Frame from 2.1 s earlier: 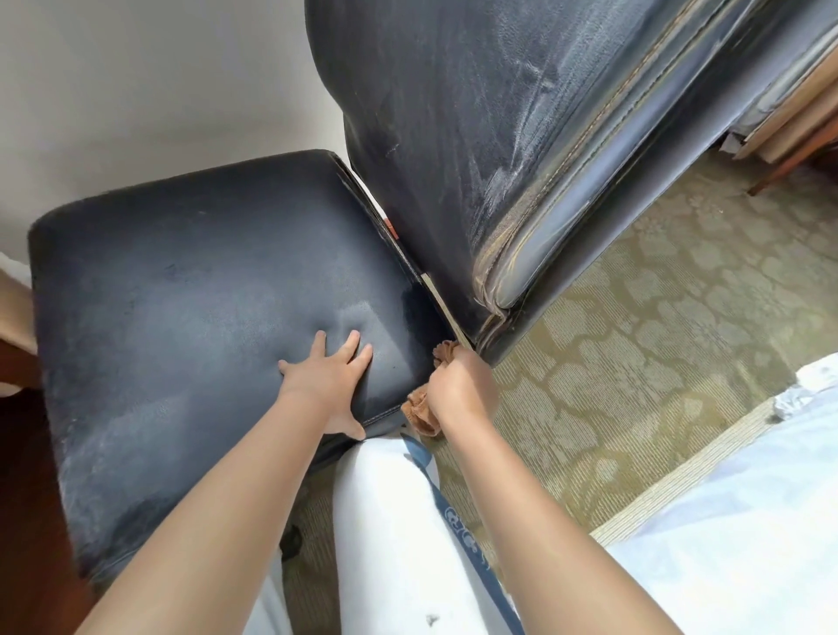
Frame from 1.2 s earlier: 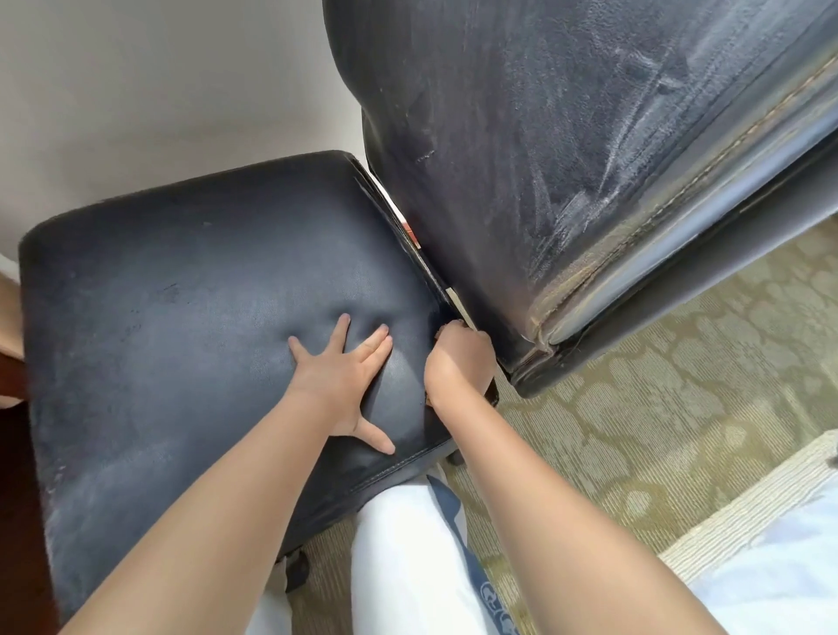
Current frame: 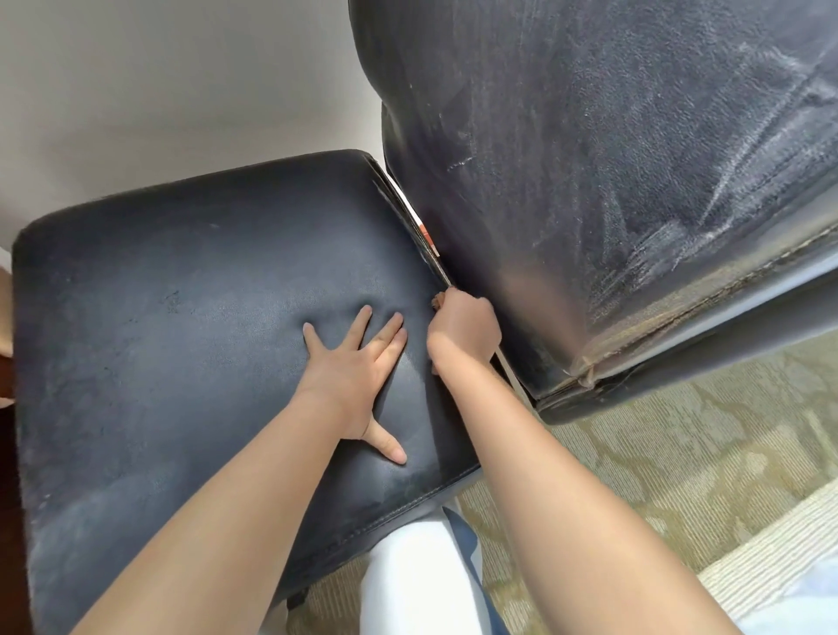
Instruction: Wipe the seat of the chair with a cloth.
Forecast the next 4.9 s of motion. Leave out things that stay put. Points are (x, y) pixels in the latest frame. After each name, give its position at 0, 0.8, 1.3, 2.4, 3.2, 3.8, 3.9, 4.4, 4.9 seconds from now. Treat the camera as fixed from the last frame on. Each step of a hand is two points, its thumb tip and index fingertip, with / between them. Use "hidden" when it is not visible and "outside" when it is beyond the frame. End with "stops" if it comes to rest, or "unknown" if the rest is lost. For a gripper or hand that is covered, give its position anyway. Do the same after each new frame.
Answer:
brown cloth: (440, 302) (433, 298) (438, 308) (435, 292) (446, 288) (420, 265) (421, 266) (418, 272) (428, 283)
left hand: (407, 463)/(403, 325) (419, 445)/(401, 319) (420, 443)/(401, 316) (427, 406)/(399, 313) (394, 336)/(381, 300) (394, 334)/(380, 296) (394, 335)/(380, 298) (395, 332)/(380, 294) (389, 325)/(373, 291)
right hand: (458, 303)/(451, 301) (451, 300)/(446, 294) (442, 326)/(440, 301) (434, 317)/(433, 284) (427, 317)/(430, 277) (428, 272)/(428, 258) (429, 273)/(426, 262) (429, 276)/(423, 268) (429, 307)/(426, 293)

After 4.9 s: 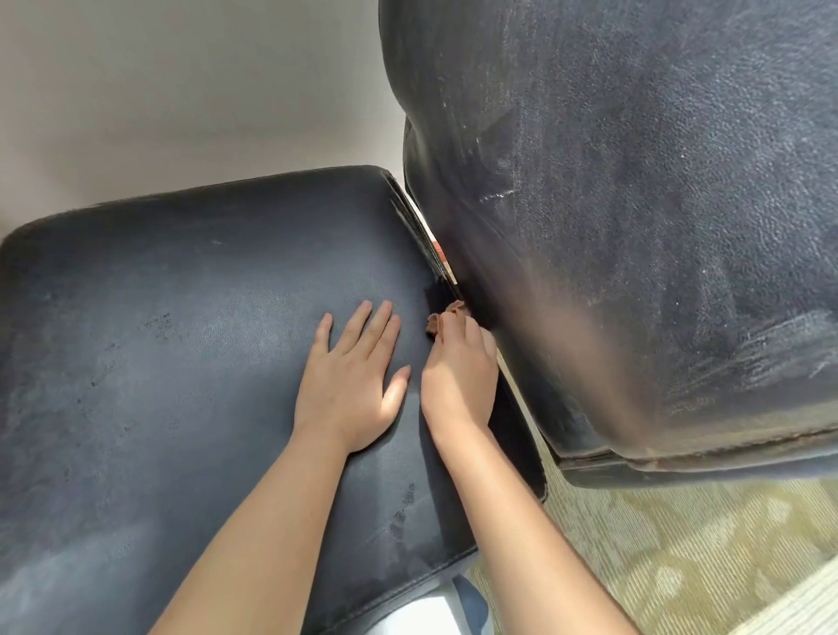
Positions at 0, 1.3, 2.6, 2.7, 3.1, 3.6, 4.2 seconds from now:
brown cloth: (445, 316) (424, 281) (418, 288) (415, 282) (413, 266) (408, 258) (410, 267)
left hand: (402, 363)/(385, 322) (390, 336)/(377, 302) (386, 317)/(374, 285) (381, 314)/(370, 277) (374, 309)/(365, 284) (376, 306)/(367, 279) (374, 301)/(366, 277)
right hand: (445, 342)/(442, 326) (437, 287)/(432, 278) (425, 300)/(417, 299) (425, 297)/(418, 291) (423, 276)/(417, 268) (419, 267)/(411, 264) (422, 276)/(416, 272)

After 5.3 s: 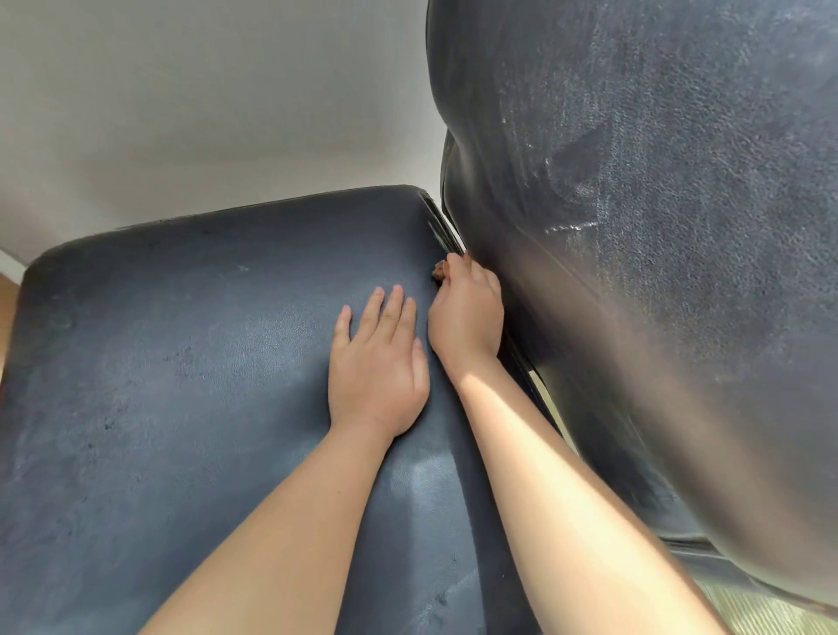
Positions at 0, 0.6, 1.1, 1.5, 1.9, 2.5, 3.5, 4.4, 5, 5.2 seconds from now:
brown cloth: (441, 271) (444, 283) (444, 290) (437, 258) (433, 279) (434, 243) (425, 257) (417, 249) (416, 205) (407, 237)
left hand: (411, 337)/(401, 307) (410, 335)/(402, 305) (408, 332)/(397, 306) (408, 323)/(385, 291) (407, 325)/(385, 298) (400, 306)/(392, 267) (384, 301)/(382, 271) (377, 296)/(372, 270) (367, 289)/(363, 268) (367, 288)/(363, 268)
right hand: (457, 284)/(446, 274) (460, 297)/(448, 291) (457, 304)/(446, 297) (454, 266)/(440, 256) (447, 292)/(435, 287) (447, 254)/(437, 251) (438, 268)/(426, 259) (429, 255)/(425, 246) (428, 210)/(425, 207) (421, 243)/(419, 234)

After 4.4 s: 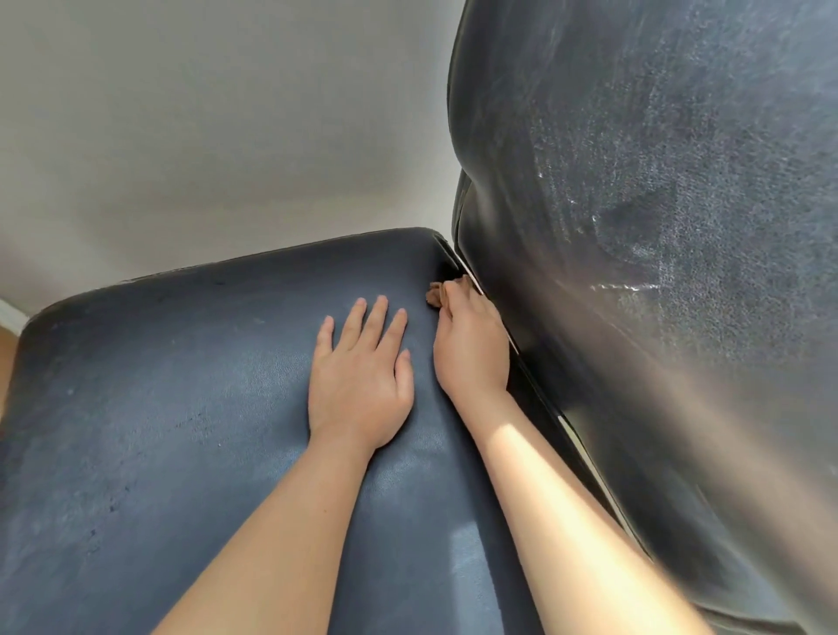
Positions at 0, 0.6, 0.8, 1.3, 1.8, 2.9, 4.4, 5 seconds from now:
brown cloth: (437, 295) (434, 248) (427, 282) (435, 242) (435, 298) (443, 313) (432, 242) (422, 216)
left hand: (400, 347)/(392, 317) (389, 338)/(382, 315) (389, 337)/(382, 315) (389, 327)/(384, 304) (372, 366)/(372, 309) (367, 391)/(365, 326) (374, 316)/(367, 281) (370, 316)/(366, 273)
right hand: (451, 301)/(446, 291) (447, 254)/(443, 250) (442, 288)/(438, 279) (445, 249)/(447, 248) (431, 302)/(454, 277) (463, 336)/(469, 287) (400, 269)/(427, 243) (388, 242)/(417, 223)

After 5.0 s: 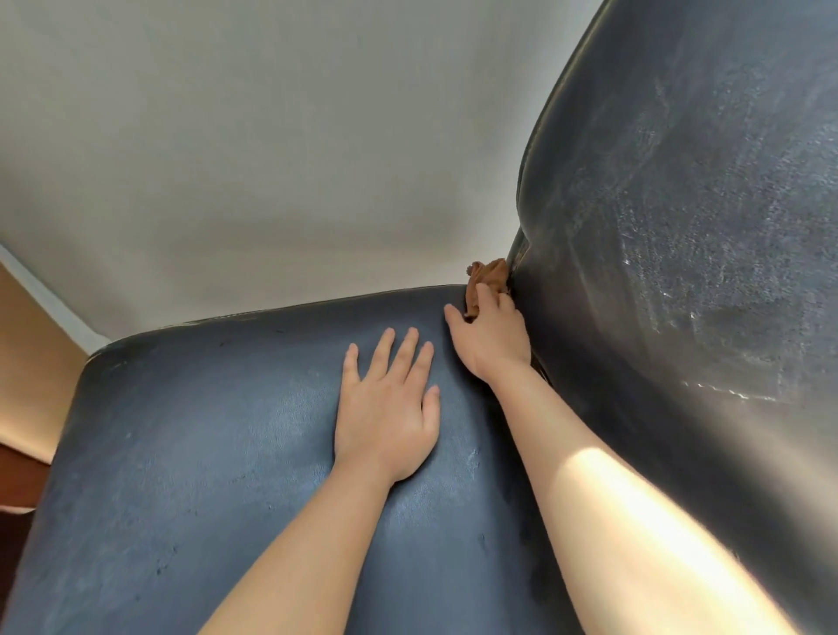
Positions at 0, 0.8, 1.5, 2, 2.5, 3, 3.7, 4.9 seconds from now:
brown cloth: (486, 280) (481, 277) (471, 275) (461, 282) (437, 277) (438, 279) (417, 282) (395, 283)
left hand: (434, 381)/(427, 332) (409, 366)/(411, 333) (406, 358)/(411, 315) (401, 354)/(395, 315) (386, 343)/(387, 313) (389, 346)/(380, 312) (372, 339)/(361, 298) (354, 346)/(346, 310)
right hand: (450, 303)/(477, 285) (464, 293)/(475, 288) (461, 301)/(462, 286) (450, 327)/(453, 294) (451, 311)/(435, 290) (452, 296)/(435, 278) (428, 298)/(410, 280) (397, 324)/(389, 303)

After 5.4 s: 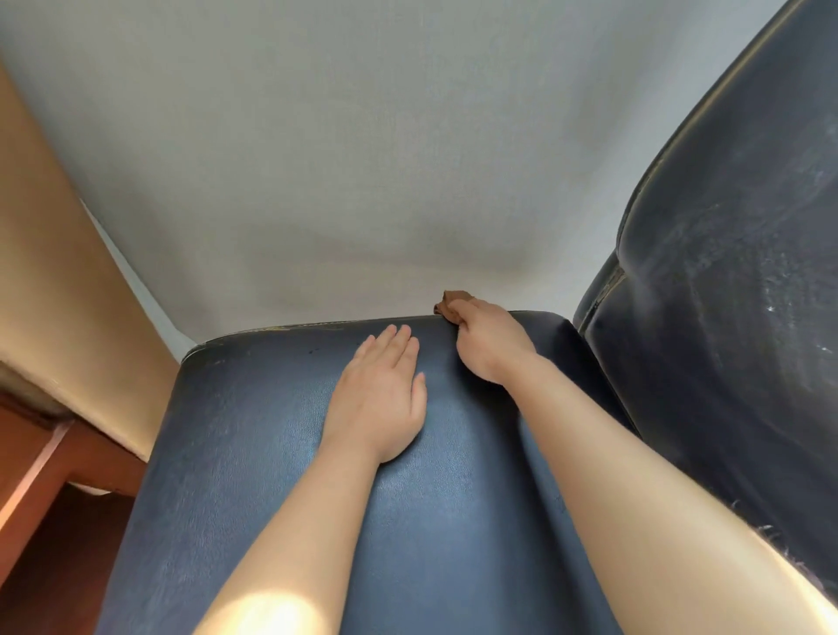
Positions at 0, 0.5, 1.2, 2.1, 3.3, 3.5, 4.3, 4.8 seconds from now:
brown cloth: (452, 305) (436, 307) (406, 309) (394, 308) (368, 308) (361, 312) (349, 312) (342, 311)
left hand: (424, 369)/(414, 333) (401, 364)/(389, 337) (380, 374)/(382, 362) (365, 368)/(362, 370) (343, 377)/(339, 361) (342, 376)/(338, 359) (321, 381)/(314, 367) (319, 382)/(311, 363)
right hand: (467, 327)/(446, 315) (448, 322)/(425, 308) (422, 325)/(401, 309) (406, 330)/(386, 310) (384, 335)/(363, 316) (377, 331)/(354, 307) (366, 340)/(343, 322) (358, 344)/(335, 324)

